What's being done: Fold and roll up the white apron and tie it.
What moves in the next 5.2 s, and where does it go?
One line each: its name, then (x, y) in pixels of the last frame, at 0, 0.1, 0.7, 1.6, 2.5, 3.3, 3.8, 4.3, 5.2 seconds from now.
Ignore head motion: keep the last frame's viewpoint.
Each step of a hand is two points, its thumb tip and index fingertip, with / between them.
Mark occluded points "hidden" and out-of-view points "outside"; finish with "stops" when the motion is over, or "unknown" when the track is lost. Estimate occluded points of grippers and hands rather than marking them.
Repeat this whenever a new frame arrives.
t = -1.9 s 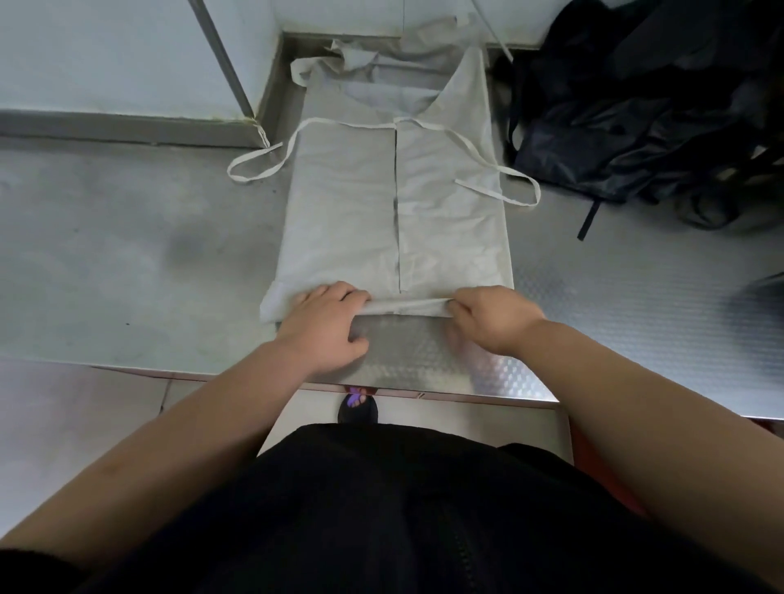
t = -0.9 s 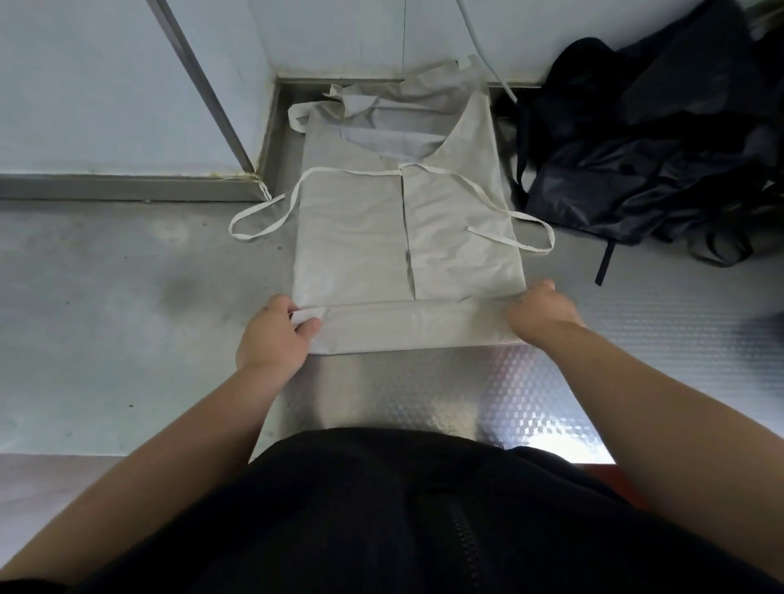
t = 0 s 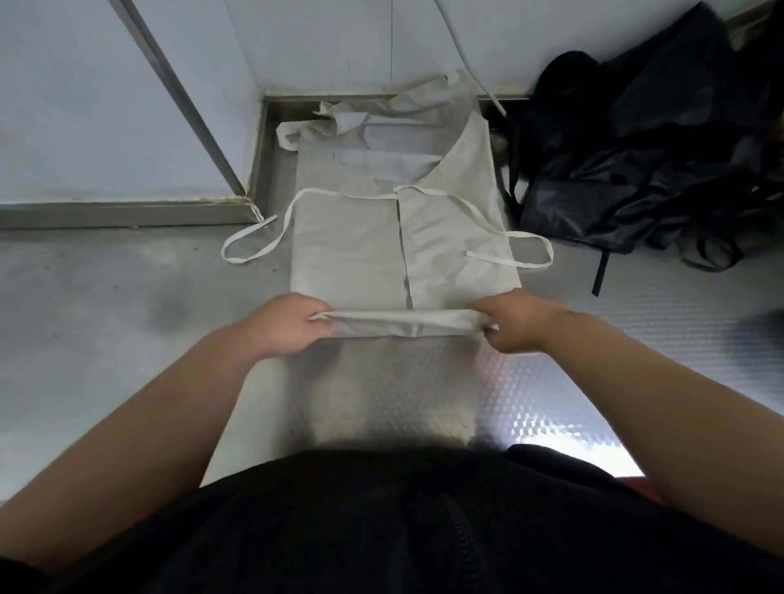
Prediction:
white apron: (399, 220) (402, 228) (402, 217) (403, 219) (398, 210) (397, 258) (398, 265) (397, 266) (397, 245)
left hand: (331, 325)/(324, 335) (329, 327)/(320, 335) (365, 331)/(353, 310) (328, 307)/(321, 282) (352, 284)/(327, 301) (344, 345)/(345, 331) (326, 336)/(301, 301) (317, 337)/(265, 299) (322, 303)/(315, 293)
right hand: (483, 333)/(475, 322) (486, 325)/(479, 320) (448, 337)/(447, 289) (473, 289)/(501, 297) (448, 299)/(461, 281) (474, 313)/(474, 301) (489, 300)/(488, 292) (495, 303)/(500, 278) (467, 284)/(470, 274)

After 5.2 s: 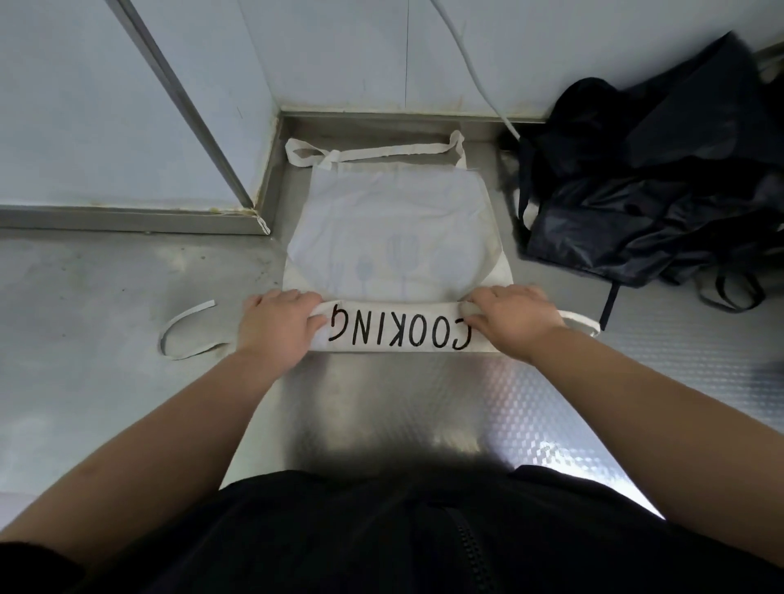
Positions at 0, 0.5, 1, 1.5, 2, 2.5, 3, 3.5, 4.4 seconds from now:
white apron: (398, 263) (396, 260) (395, 271) (397, 274) (392, 272) (392, 272) (386, 265) (386, 264) (415, 336)
left hand: (320, 316)/(315, 305) (371, 363)/(356, 308) (360, 356)/(348, 318) (358, 351)/(349, 318) (357, 351)/(345, 319) (369, 379)/(346, 318) (318, 305)/(304, 321) (355, 335)/(340, 302) (352, 342)/(348, 339)
right hand: (466, 308)/(471, 298) (445, 356)/(453, 291) (506, 321)/(503, 309) (561, 337)/(555, 348) (538, 332)/(523, 327) (447, 353)/(452, 308) (444, 303)/(459, 298) (430, 331)/(430, 288) (461, 347)/(480, 360)

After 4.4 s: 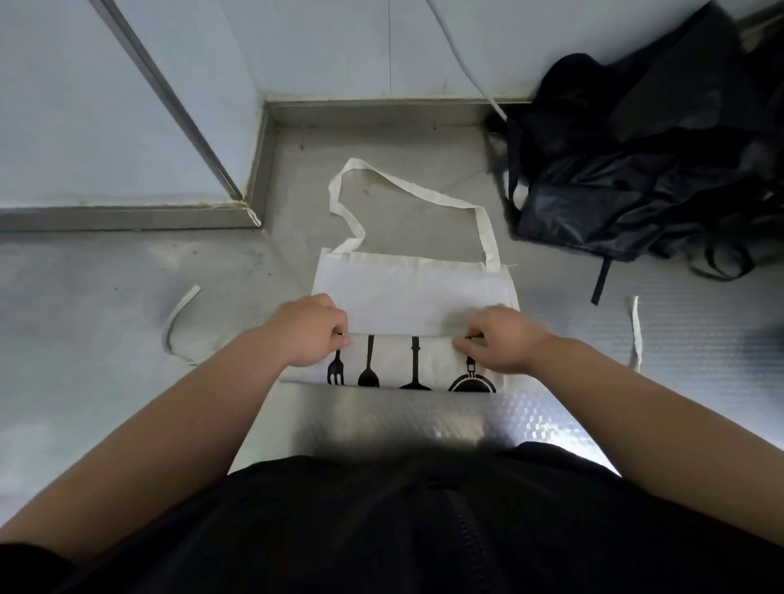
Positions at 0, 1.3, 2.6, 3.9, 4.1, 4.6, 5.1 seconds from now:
white apron: (410, 325) (425, 313) (418, 298) (467, 316) (468, 314) (443, 305) (439, 302)
left hand: (348, 334)/(343, 331) (380, 304)/(374, 282) (353, 289)/(310, 263) (400, 314)/(409, 309) (400, 308)/(405, 308) (411, 301)/(409, 297) (428, 310)/(422, 299)
right hand: (456, 333)/(477, 346) (492, 334)/(479, 306) (473, 312)/(468, 278) (535, 305)/(622, 320) (543, 308)/(609, 359) (481, 327)/(473, 309) (446, 288)/(454, 268)

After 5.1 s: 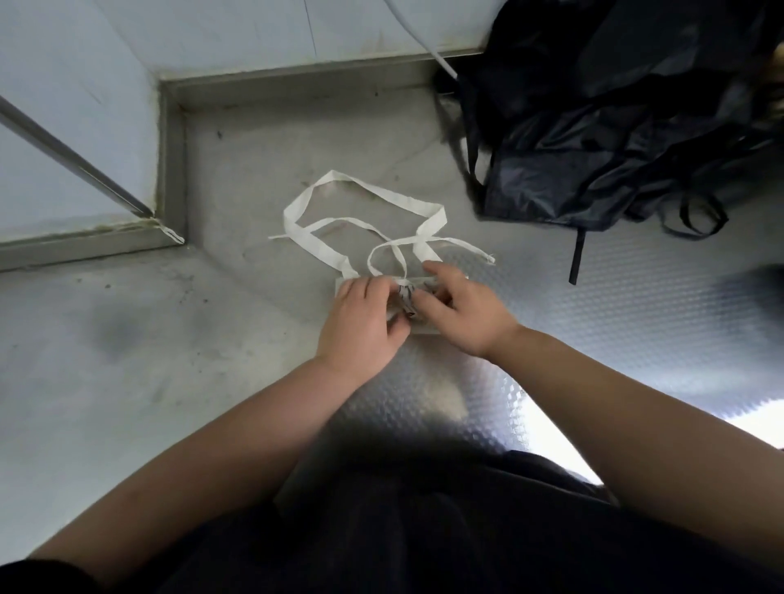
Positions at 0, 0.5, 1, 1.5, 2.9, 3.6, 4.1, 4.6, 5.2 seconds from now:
left hand: (397, 318)/(388, 303) (393, 314)/(388, 297) (399, 292)/(406, 297) (415, 292)/(416, 312) (396, 290)/(408, 288) (399, 306)/(413, 291) (356, 254)/(372, 279) (355, 272)/(364, 293) (348, 270)/(365, 293)
right hand: (414, 291)/(419, 263) (412, 292)/(409, 288) (412, 293)/(417, 319) (409, 297)/(413, 323) (404, 294)/(429, 321) (404, 290)/(405, 299) (429, 274)/(437, 285) (422, 305)/(459, 316) (439, 321)/(457, 323)

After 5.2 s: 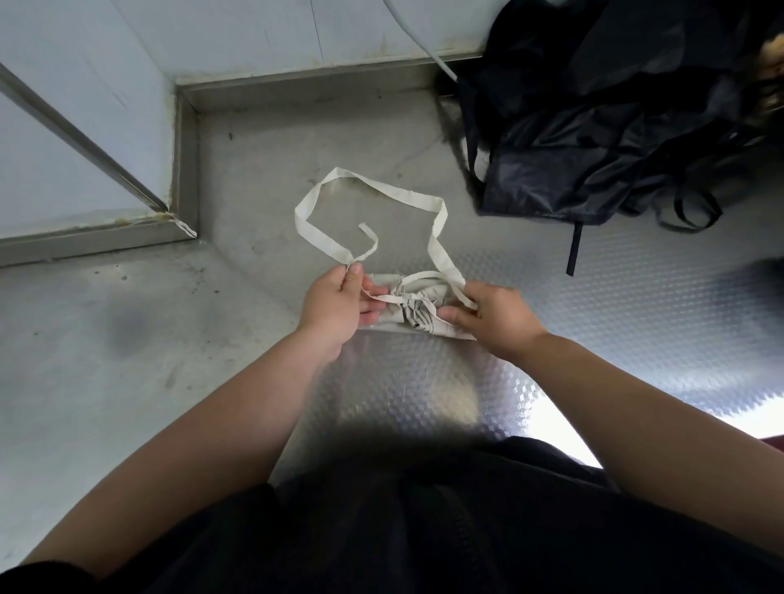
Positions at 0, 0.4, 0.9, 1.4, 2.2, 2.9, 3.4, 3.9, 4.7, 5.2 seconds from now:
white apron: (410, 305) (406, 306) (413, 311) (415, 311) (427, 309) (417, 307) (411, 268) (389, 277) (380, 308) (377, 310)
left hand: (351, 261)/(367, 282) (316, 264)/(335, 285) (332, 292)/(317, 312) (330, 302)/(314, 322) (366, 327)/(375, 313) (380, 337)/(367, 320) (358, 264)/(352, 289) (375, 270)/(334, 287) (371, 301)/(366, 306) (368, 309)/(365, 308)
right hand: (438, 310)/(456, 313) (459, 308)/(471, 319) (472, 296)/(501, 320) (485, 287)/(488, 289) (489, 273)/(518, 264) (462, 342)/(457, 299) (463, 280)/(461, 271) (426, 259)/(445, 274) (392, 297)/(414, 321) (390, 305)/(398, 311)

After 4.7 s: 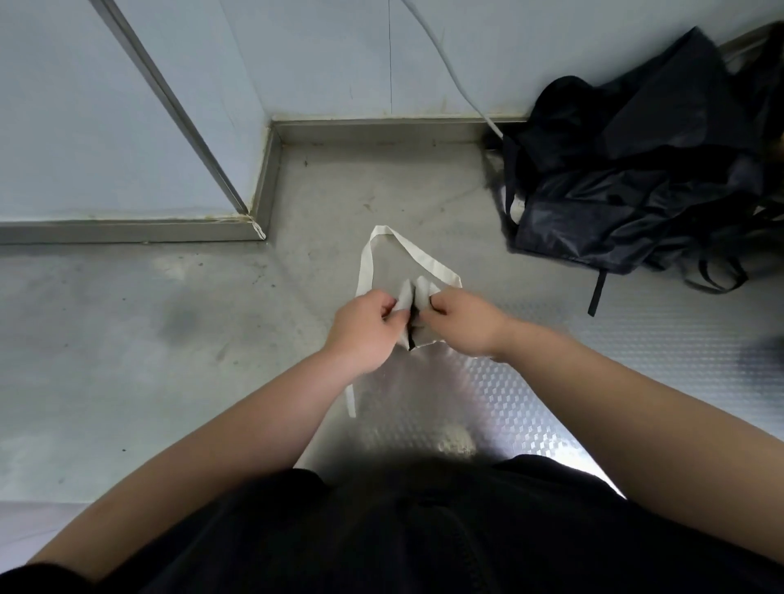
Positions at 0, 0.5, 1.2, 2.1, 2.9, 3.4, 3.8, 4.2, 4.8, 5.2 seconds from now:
white apron: (412, 314) (409, 315) (411, 313) (411, 320) (412, 321) (401, 322) (395, 318) (397, 315) (393, 319) (395, 324)
left hand: (404, 307)/(399, 312) (401, 313)/(399, 311) (405, 312)/(406, 309) (408, 312)/(409, 298) (402, 309)/(403, 308) (401, 304)/(402, 303) (396, 295)/(399, 294) (383, 289)/(386, 290) (384, 294)/(384, 295) (398, 295)/(394, 299)
right hand: (423, 306)/(440, 327) (420, 312)/(427, 318) (416, 295)/(423, 313) (401, 303)/(409, 319) (426, 292)/(415, 297) (413, 309)/(413, 313) (397, 314)/(417, 317) (414, 285)/(398, 281) (392, 314)/(417, 304) (394, 307)/(405, 302)

